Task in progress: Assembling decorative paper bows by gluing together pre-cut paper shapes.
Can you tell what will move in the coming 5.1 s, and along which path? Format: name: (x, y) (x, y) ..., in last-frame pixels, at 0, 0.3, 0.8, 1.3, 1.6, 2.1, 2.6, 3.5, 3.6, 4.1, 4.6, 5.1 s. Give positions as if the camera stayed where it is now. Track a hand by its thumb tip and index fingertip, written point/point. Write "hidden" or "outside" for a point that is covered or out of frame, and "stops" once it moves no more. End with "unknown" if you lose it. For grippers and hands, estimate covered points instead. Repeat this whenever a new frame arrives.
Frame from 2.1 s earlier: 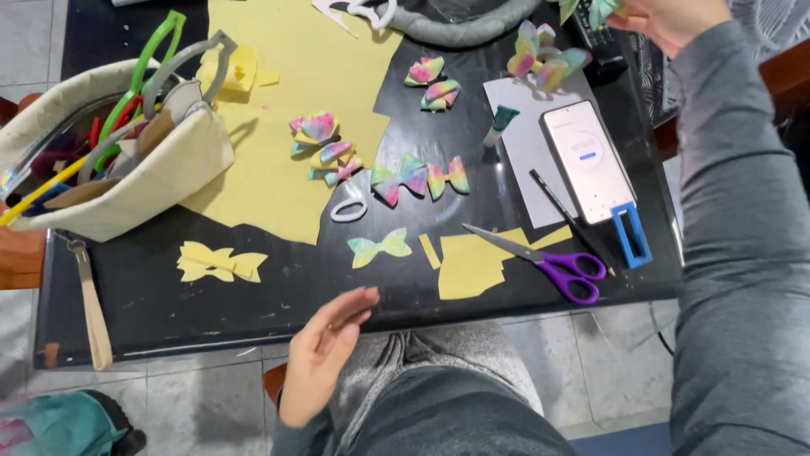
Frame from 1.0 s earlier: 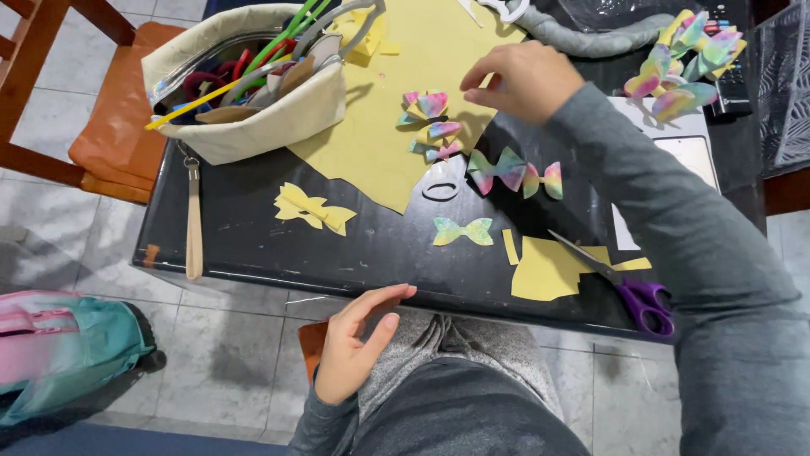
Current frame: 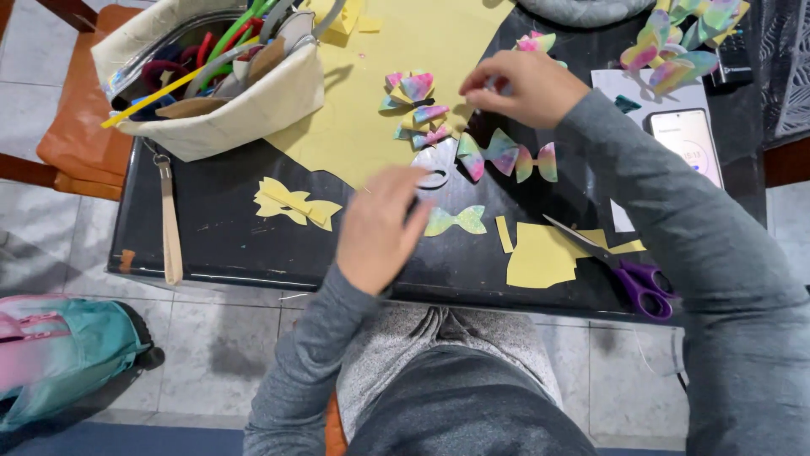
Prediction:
stack of layered rainbow and yellow bows: (419, 108) (405, 104) (400, 82) (407, 90) (413, 84) (401, 81) (431, 103) (436, 127) (432, 134) (436, 189) (353, 129) (364, 155)
small black hair clip: hidden hidden hidden hidden hidden (449, 92) hidden hidden hidden (446, 117) stops
left hand: (432, 199)/(429, 175) (409, 137)/(388, 118) (402, 124)/(389, 92) (420, 123)/(407, 93) (415, 124)/(407, 98) (406, 123)/(388, 83) (423, 152)/(389, 91) (440, 165)/(368, 106) (441, 164)/(402, 131) (441, 213)/(440, 206) (355, 129)/(324, 88) (374, 188)/(349, 142)
right hand: (464, 99)/(465, 91) (424, 100)/(427, 98) (417, 83)/(420, 90) (426, 88)/(430, 89) (430, 84)/(437, 85) (456, 89)/(456, 87) (454, 107)/(426, 46) (448, 152)/(447, 133) (452, 188)/(444, 154) (445, 178)/(450, 160) (473, 117)/(473, 91) (533, 155)/(534, 140)

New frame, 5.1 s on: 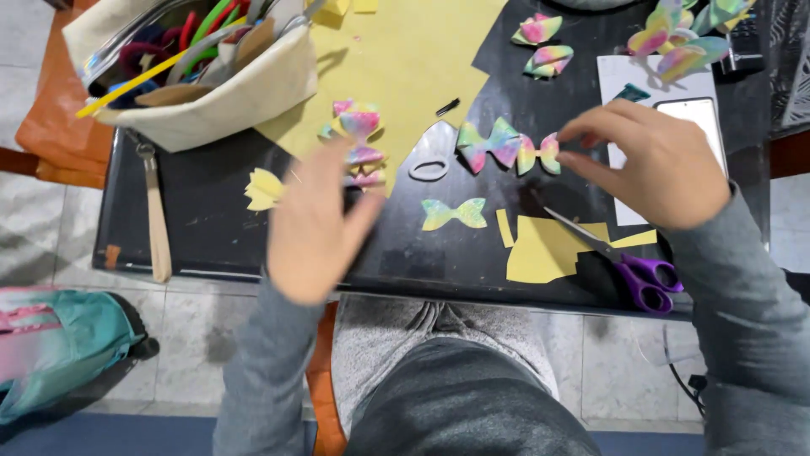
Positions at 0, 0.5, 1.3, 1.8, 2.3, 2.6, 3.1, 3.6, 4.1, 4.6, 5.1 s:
teal glue tube: (630, 95) (630, 95) (659, 101) outside (591, 243) (530, 235) (511, 226) (501, 230) stops
flat pastel bow-tail cutout: (453, 213) (453, 213) (453, 213) (453, 213) (453, 213) (453, 213) (463, 242) stops
left hand: (385, 191)/(359, 140) (459, 284)/(460, 239) (629, 138)/(618, 105) (625, 148)/(609, 98) (450, 277)/(452, 255) (457, 301)/(456, 278) (513, 323)/(480, 251) (510, 316)/(482, 253) (511, 313)/(483, 254) stops
right hand: (557, 158)/(560, 143) (711, 103)/(740, 69) (646, 102)/(657, 100) outside (615, 230)/(604, 228) (549, 219)/(540, 219) (512, 224)/(512, 219) (495, 232)/(499, 227) (490, 233)/(497, 237) (490, 235)/(499, 239) (493, 235)/(503, 241)

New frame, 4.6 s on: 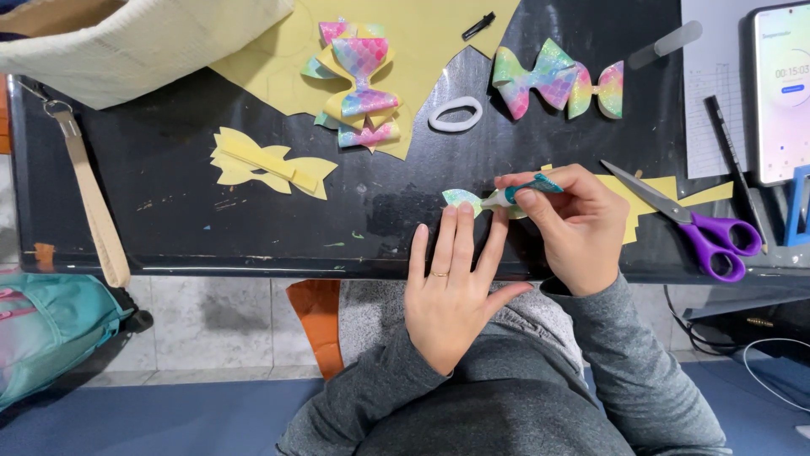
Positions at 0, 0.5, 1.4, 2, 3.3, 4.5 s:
teal glue tube: (524, 191) (528, 191) (584, 199) (738, 1) (786, 16) (786, 16)
large rainbow bow loop: (534, 80) (534, 80) (534, 80) (534, 80) (520, 166) (392, 258)
left hand: (538, 283)/(504, 214) (537, 281)/(504, 214) (538, 285)/(512, 219) (536, 270)/(517, 211) (509, 177)/(490, 147) (396, 285)/(391, 281)
right hand: (514, 190)/(525, 194) (518, 190)/(530, 195) (585, 181)/(569, 175) outside (552, 181)/(561, 122) (510, 210)/(517, 180)

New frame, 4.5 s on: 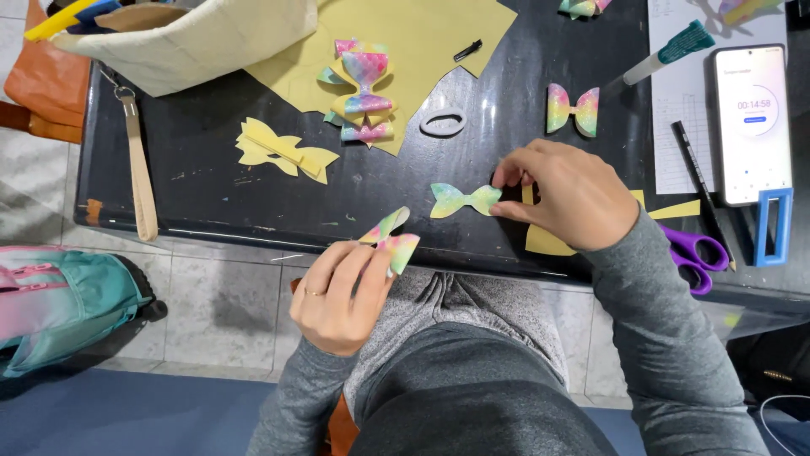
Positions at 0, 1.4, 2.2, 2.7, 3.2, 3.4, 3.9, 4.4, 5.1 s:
flat pastel bow-tail cutout: (466, 199) (515, 151) (478, 207) (460, 214) (455, 216) stops
large rainbow bow loop: (392, 241) (441, 216) (462, 219) (458, 220) stops
left hand: (391, 253)/(388, 252) (468, 244)/(451, 229) (444, 193)/(440, 207) (447, 206)/(439, 209) (442, 209)/(427, 217) (441, 210)/(426, 217) (438, 210)/(423, 217) (448, 212)/(452, 216) (437, 258)/(455, 217)
right hand: (497, 211)/(505, 186) (518, 168)/(526, 159) (499, 225)/(496, 228) (480, 231)/(475, 236) (477, 239)/(472, 235) (476, 238)/(472, 235) (475, 239)/(469, 231) stops

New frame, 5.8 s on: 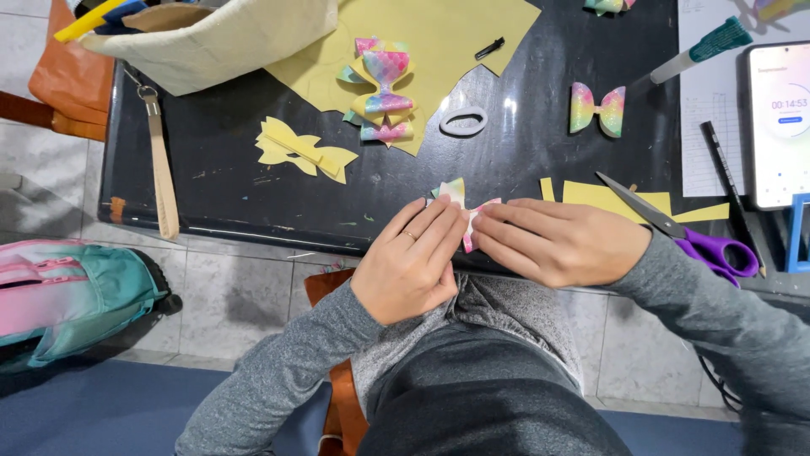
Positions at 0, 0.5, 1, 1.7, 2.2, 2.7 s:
flat pastel bow-tail cutout: (464, 212) (465, 212) (459, 210) (496, 205) (482, 219) (472, 223)
large rainbow bow loop: (464, 217) (464, 218) (462, 220) (490, 193) (495, 191) (485, 197)
left hand: (451, 260)/(469, 215) (458, 253)/(468, 214) (463, 231)/(466, 214) (470, 203)/(469, 193) (483, 184)/(477, 175) (477, 208)/(465, 144)
right hand: (490, 247)/(482, 236) (488, 246)/(477, 235) (505, 230)/(482, 217) (503, 228)/(495, 174) (507, 208)/(511, 155) (499, 208)/(498, 208)

